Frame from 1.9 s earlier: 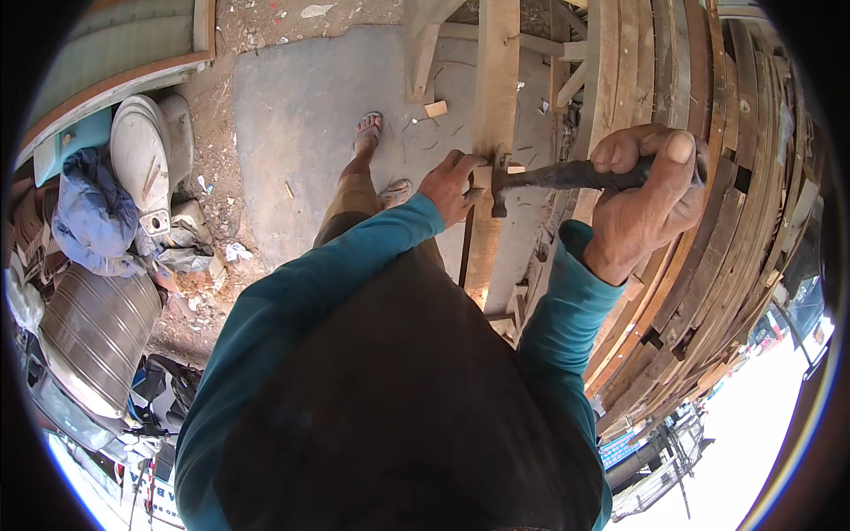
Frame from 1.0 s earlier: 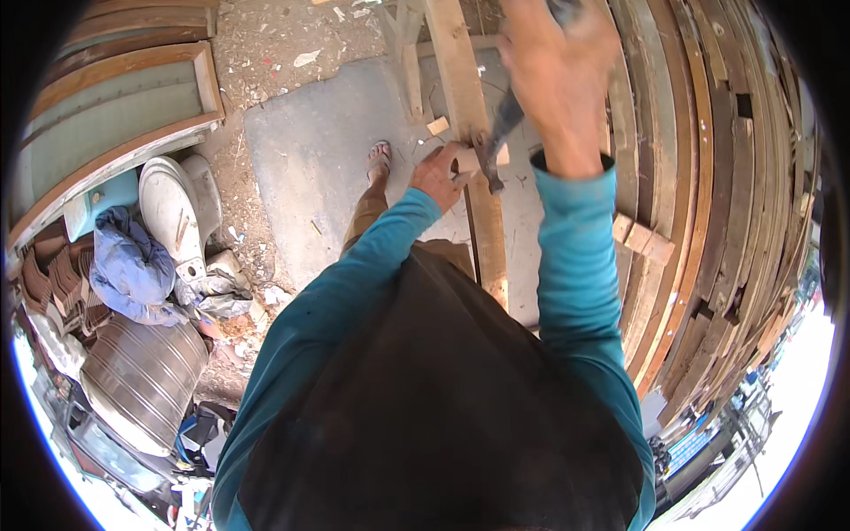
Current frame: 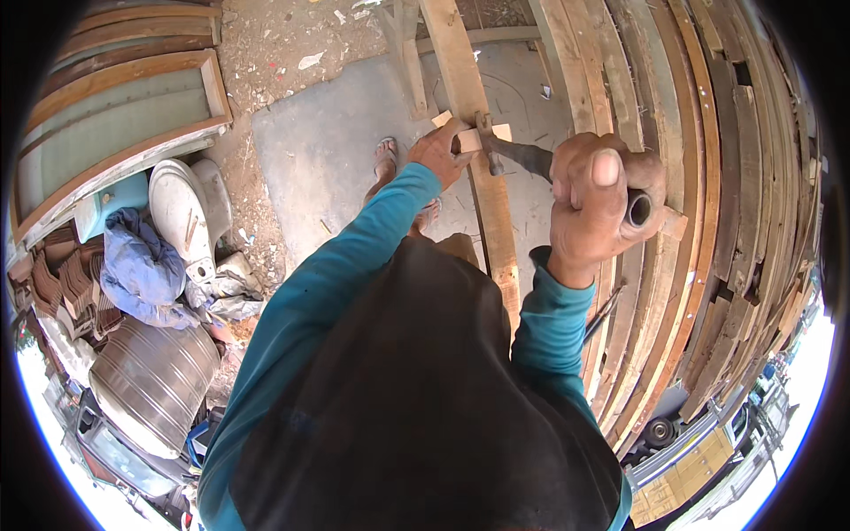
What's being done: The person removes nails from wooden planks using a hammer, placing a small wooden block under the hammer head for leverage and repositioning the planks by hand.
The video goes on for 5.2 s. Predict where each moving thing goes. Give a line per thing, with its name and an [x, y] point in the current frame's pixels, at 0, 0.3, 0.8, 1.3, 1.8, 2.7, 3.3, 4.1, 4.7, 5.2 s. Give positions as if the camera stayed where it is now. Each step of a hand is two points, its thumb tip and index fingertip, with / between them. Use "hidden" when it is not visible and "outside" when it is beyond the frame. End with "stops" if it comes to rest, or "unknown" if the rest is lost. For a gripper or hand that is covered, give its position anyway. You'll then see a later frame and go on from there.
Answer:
claw hammer with black handle: [534, 159] [521, 176] [554, 175] [585, 180] [603, 170] [618, 228] [619, 263] [627, 246] outside outside
small wooden block: [477, 138] [469, 147] [474, 150] [484, 141] [477, 154] [483, 172] [486, 153] [595, 171] [399, 29] [339, 39]
left hand: [472, 155]/[459, 131] [463, 161]/[456, 135] [464, 158]/[464, 133] [471, 155]/[472, 131] [469, 169]/[469, 144] [474, 181]/[471, 160] [480, 171]/[472, 152] [588, 183]/[577, 154] [399, 40]/[388, 30] [342, 45]/[331, 47]
right hand: [591, 127]/[593, 170] [626, 159]/[605, 181] [640, 173]/[611, 185] [658, 227]/[629, 228] [674, 178]/[642, 190] [672, 282]/[645, 271] [666, 339]/[643, 327] [673, 303]/[643, 300] outside outside

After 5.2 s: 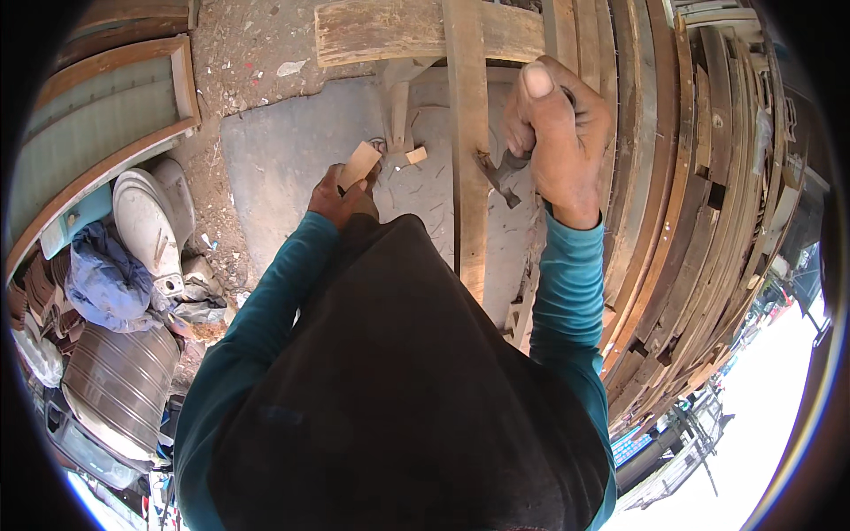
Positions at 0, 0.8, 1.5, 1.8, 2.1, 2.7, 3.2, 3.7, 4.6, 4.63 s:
claw hammer with black handle: [513, 162] [530, 310] [451, 136] [469, 88] [509, 97] [619, 306] [586, 330] [556, 350] [455, 238] [449, 229]
small wooden block: [359, 166] [500, 340] [438, 34] outside [631, 45] [688, 402] [619, 523] [579, 452] [410, 236] [405, 234]
long wooden plank: [470, 159] [470, 159] [470, 159] [470, 159] [470, 159] [443, 174] [460, 170] [446, 146] stops
left hand: [364, 183]/[349, 169] [420, 222]/[432, 210] [368, 31]/[319, 5] outside [519, 5]/outside [617, 299]/[651, 284] [614, 390]/[631, 385] [499, 297]/[491, 254] [424, 222]/[422, 196] [423, 221]/[420, 195]
right hand: [526, 77]/[526, 122] [621, 359]/[594, 345] [513, 172]/[488, 158] [509, 148]/[486, 136] [511, 166]/[490, 160] [478, 256]/[501, 237] [481, 273]/[508, 259] [631, 378]/[626, 362] [540, 136]/[521, 181] [531, 115]/[509, 162]

